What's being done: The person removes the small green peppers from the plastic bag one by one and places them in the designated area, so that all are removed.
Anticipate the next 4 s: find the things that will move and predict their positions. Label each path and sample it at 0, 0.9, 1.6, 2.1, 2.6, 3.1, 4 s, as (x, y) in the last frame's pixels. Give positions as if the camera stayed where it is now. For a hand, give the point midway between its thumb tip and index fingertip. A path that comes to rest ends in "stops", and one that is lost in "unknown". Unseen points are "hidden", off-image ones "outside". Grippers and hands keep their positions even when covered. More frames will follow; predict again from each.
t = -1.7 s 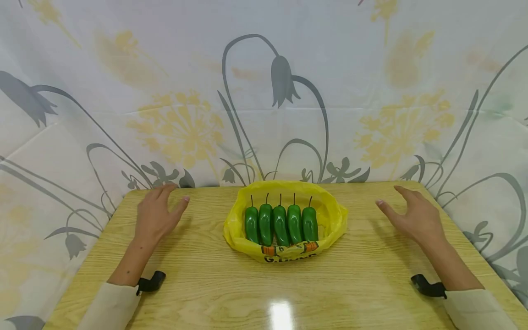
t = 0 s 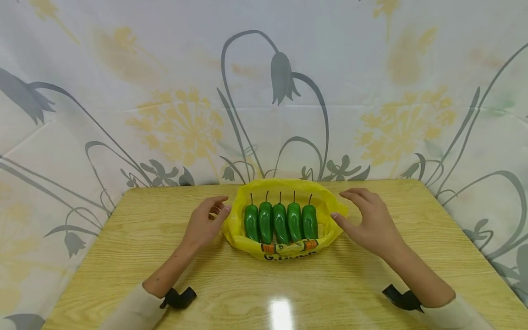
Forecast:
right hand: (337, 205) (311, 212) (311, 212) (307, 212) (305, 213) (305, 214) (306, 202)

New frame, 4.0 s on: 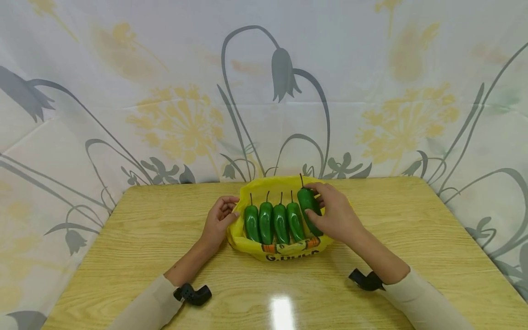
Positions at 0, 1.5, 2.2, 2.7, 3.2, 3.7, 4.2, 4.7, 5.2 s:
small green pepper: (310, 211) (342, 198) (354, 197) (359, 199) (358, 203) (357, 204) (361, 205) stops
right hand: (307, 200) (338, 183) (350, 182) (355, 186) (357, 191) (355, 192) (357, 190) (356, 184) (342, 185)

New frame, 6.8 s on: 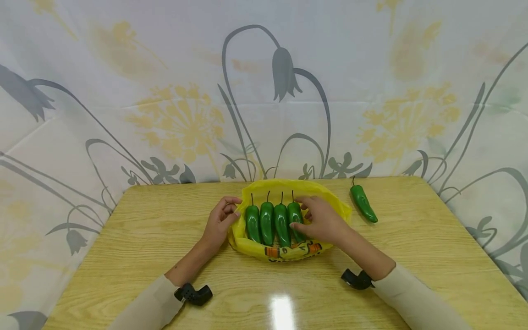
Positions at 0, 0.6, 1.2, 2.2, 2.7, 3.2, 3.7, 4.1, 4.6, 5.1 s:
small green pepper: (295, 220) (296, 221) (297, 219) (298, 210) (313, 201) (334, 194) (353, 189) (362, 190) (372, 194) (378, 199)
right hand: (295, 211) (294, 214) (300, 219) (301, 210) (314, 197) (332, 188) (353, 183) (362, 184) (372, 188) (378, 192)

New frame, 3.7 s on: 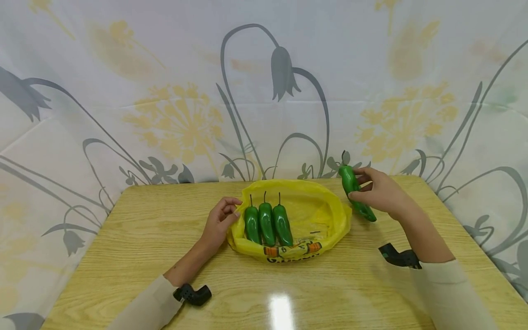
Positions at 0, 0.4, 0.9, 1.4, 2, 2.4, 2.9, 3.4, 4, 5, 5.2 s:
small green pepper: (351, 188) (361, 189) (371, 193) (376, 198) stops
right hand: (352, 183) (360, 184) (371, 187) (377, 191) (376, 194) (377, 194) (371, 187) (351, 186) (326, 194) (288, 218) (285, 221)

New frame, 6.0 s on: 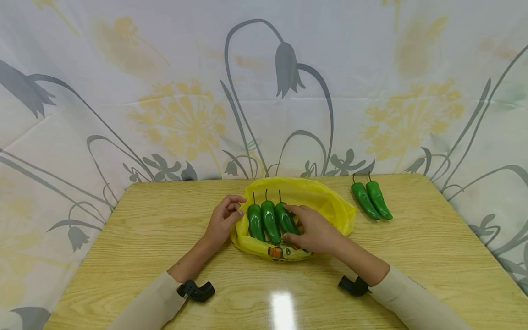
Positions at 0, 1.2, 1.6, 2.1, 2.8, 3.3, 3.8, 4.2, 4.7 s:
small green pepper: (286, 221) (294, 221) (294, 222) (297, 217) (312, 204) (331, 193) (351, 188) (366, 185) (380, 186)
right hand: (287, 220) (298, 225) (298, 225) (300, 222) (314, 208) (333, 199) (352, 187) (367, 184) (382, 182)

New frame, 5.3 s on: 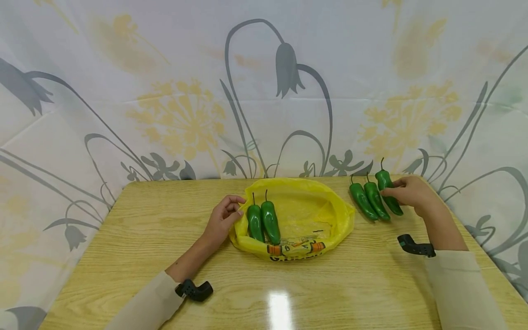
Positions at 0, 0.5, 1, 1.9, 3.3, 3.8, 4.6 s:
right hand: (389, 187) (393, 192) (393, 197) (394, 195) (352, 184) (332, 192) (300, 210)

